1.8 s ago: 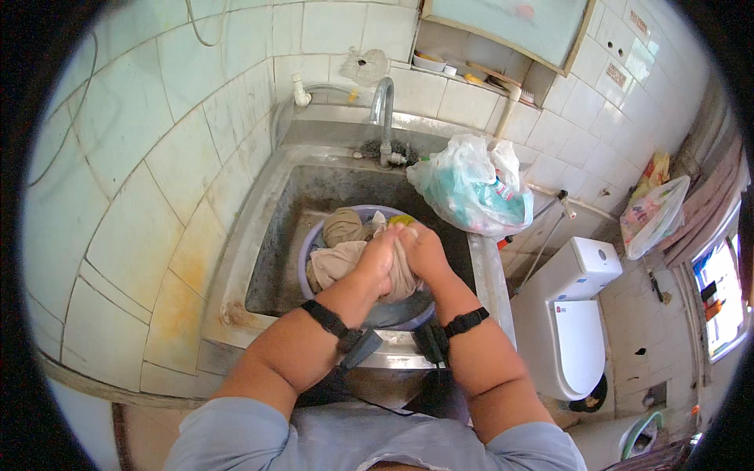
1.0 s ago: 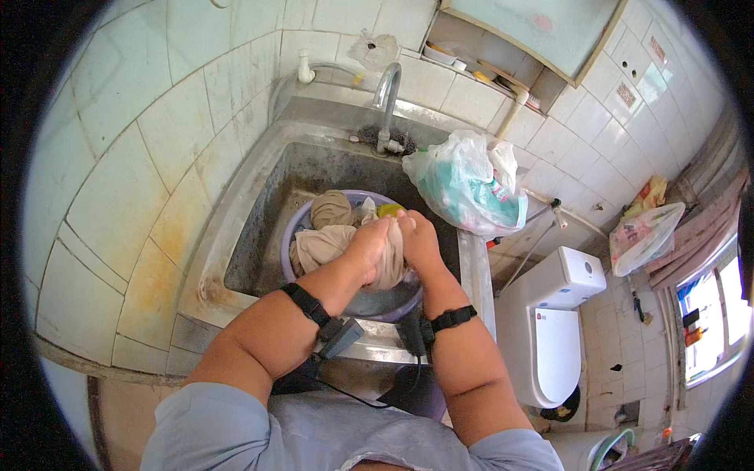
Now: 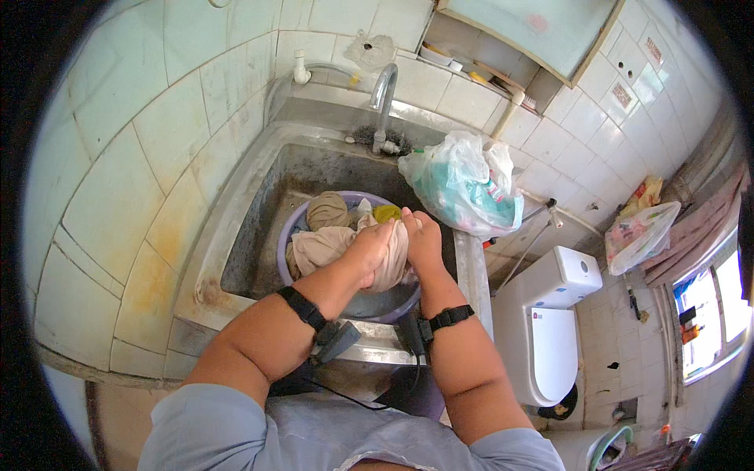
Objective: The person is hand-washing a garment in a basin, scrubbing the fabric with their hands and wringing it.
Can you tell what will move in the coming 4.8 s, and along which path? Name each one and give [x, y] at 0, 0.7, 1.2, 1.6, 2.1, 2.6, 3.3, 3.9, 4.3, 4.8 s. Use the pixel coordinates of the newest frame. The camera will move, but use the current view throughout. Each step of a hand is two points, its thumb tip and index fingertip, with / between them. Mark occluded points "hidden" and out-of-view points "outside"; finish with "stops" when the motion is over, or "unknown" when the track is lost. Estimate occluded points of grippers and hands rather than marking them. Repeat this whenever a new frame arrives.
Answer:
beige garment: [359, 252] [375, 254] [375, 249] [356, 256] [355, 254] [357, 258] [354, 255] [377, 248] [369, 244] [357, 255]
left hand: [390, 220]/[405, 231] [384, 205]/[398, 220] [406, 231]/[409, 234] [368, 201]/[381, 213] [384, 216]/[397, 224] [380, 216]/[390, 227] [381, 212]/[393, 222] [381, 214]/[389, 213] [374, 201]/[371, 198] [376, 207]/[393, 221]
right hand: [404, 212]/[405, 226] [401, 212]/[401, 214] [422, 204]/[413, 213] [378, 226]/[383, 225] [387, 220]/[390, 226] [393, 218]/[394, 222] [392, 217]/[391, 222] [420, 209]/[418, 218] [381, 229]/[386, 224] [392, 219]/[394, 223]

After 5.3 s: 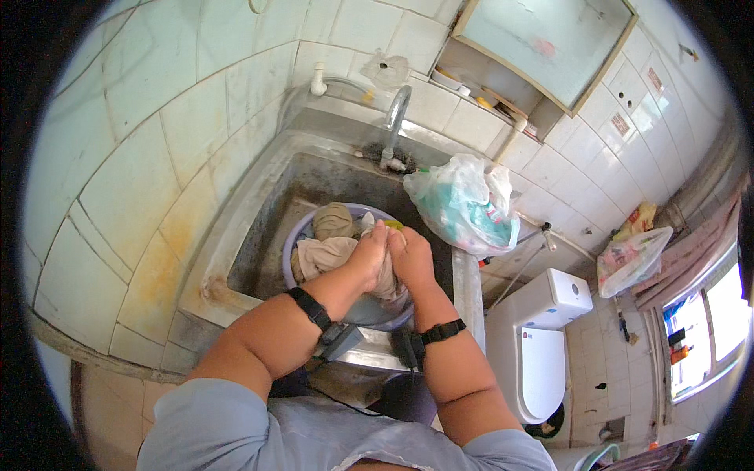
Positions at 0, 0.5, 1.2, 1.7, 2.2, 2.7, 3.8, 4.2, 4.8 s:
beige garment: [356, 264] [362, 266] [370, 271] [370, 263] [367, 261] [373, 270] [355, 269] stops
left hand: [378, 221]/[398, 233] [380, 223]/[398, 237] [383, 221]/[394, 230] [376, 213]/[373, 214] [370, 220]/[373, 227] [392, 230]/[393, 240] [222, 458]/[243, 439] [343, 464]/[346, 440] outside/[375, 453]

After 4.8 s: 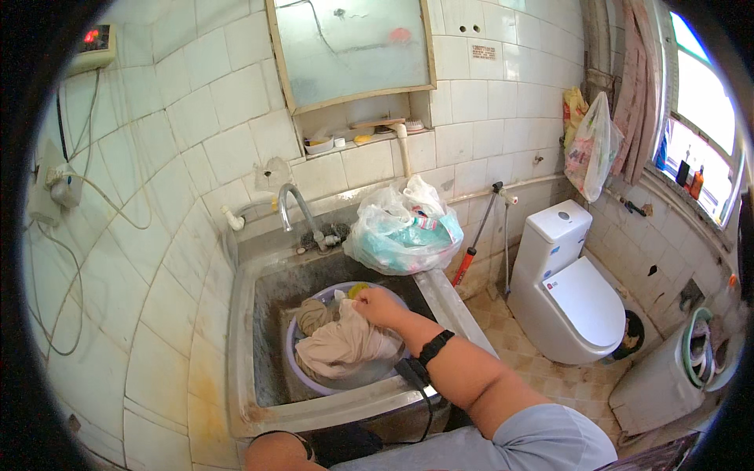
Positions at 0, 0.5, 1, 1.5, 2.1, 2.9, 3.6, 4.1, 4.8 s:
beige garment: [344, 343] [343, 342] [344, 342] [344, 342] [349, 341] [359, 337] [364, 336] [355, 338] [355, 343]
left hand: outside outside/[364, 470] outside/[365, 470] outside/[370, 470] [344, 466]/[353, 447] [346, 308]/[342, 308] [351, 310]/[348, 310] [342, 315]/[340, 312] [341, 310]/[339, 310]
right hand: [354, 305]/[361, 306] [355, 303]/[360, 304] [355, 304]/[360, 304] [355, 304]/[360, 304] [357, 306]/[362, 306] [367, 315]/[367, 309] [375, 314]/[375, 308] [370, 321]/[369, 313] [359, 324]/[353, 316]

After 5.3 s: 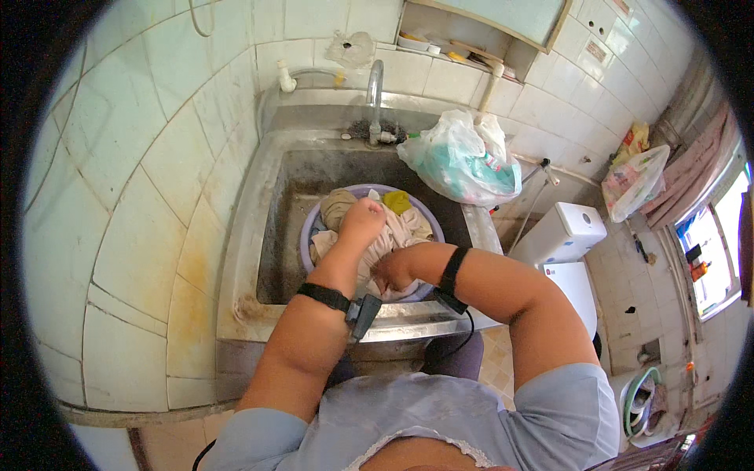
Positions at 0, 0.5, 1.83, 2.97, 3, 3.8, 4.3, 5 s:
left hand: [378, 213]/[374, 214] [378, 206]/[376, 212] [375, 202]/[391, 208] [378, 204]/[394, 212] [377, 205]/[393, 214] [380, 204]/[395, 212] [373, 205]/[391, 213] [373, 203]/[387, 209]
right hand: [390, 291]/[379, 293] [389, 257]/[377, 256] [382, 206]/[386, 215] [384, 204]/[387, 215] [382, 207]/[383, 216] [389, 203]/[390, 214] [386, 203]/[389, 215] [380, 207]/[384, 215]

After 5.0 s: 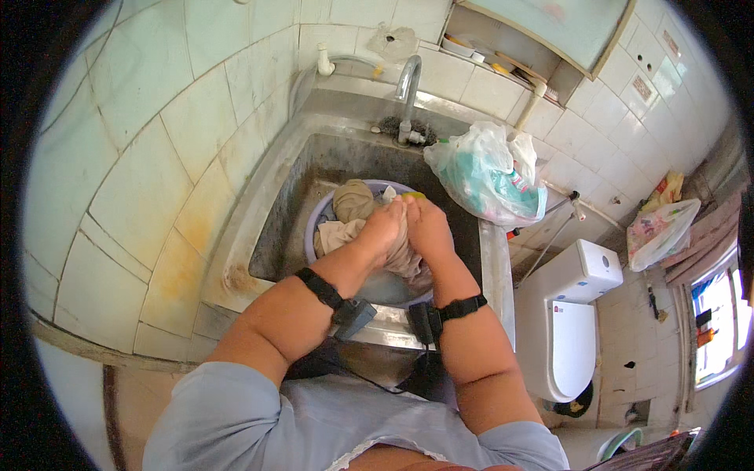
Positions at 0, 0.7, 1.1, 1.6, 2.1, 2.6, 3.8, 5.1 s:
beige garment: [395, 245] [401, 243] [394, 231] [400, 244] [396, 247] [396, 247] [408, 241] [383, 226]
left hand: [398, 199]/[412, 209] [404, 195]/[421, 209] [367, 173]/[388, 183] [406, 193]/[421, 204] [401, 196]/[419, 205] [396, 197]/[417, 204] [418, 216]/[417, 216] [387, 193]/[391, 191]
right hand: [404, 205]/[407, 214] [420, 198]/[416, 206] [407, 212]/[407, 219] [416, 196]/[416, 206] [409, 198]/[413, 207] [404, 201]/[409, 215] [430, 219]/[419, 204] [391, 210]/[397, 197]

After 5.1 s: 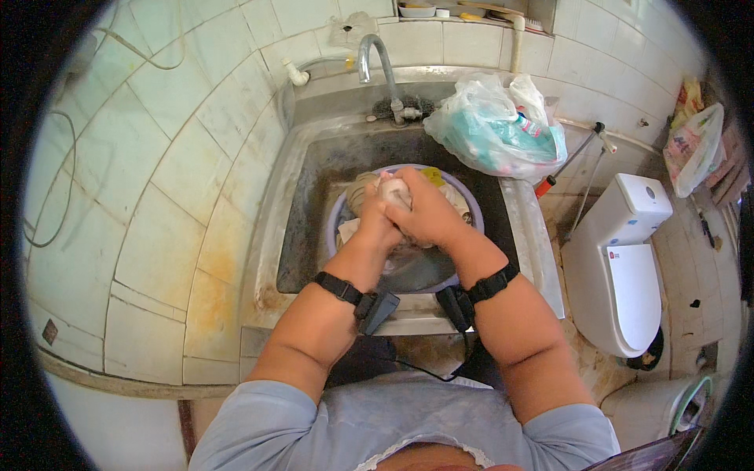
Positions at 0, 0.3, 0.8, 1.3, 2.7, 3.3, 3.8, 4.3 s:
beige garment: [396, 212] [419, 219] [419, 217] [414, 220] [419, 216] [424, 209] [409, 209] [425, 218]
left hand: [392, 177]/[398, 173] [404, 174]/[419, 179] [405, 182]/[425, 186] [406, 183]/[426, 186] [411, 181]/[426, 183] [406, 172]/[420, 178] [379, 167]/[382, 166] [418, 175]/[430, 184]
right hand: [394, 194]/[399, 179] [426, 173]/[434, 177] [414, 174]/[426, 179] [404, 186]/[417, 175] [415, 176]/[428, 165] [441, 169]/[443, 171] [407, 192]/[413, 186] [429, 168]/[434, 179]

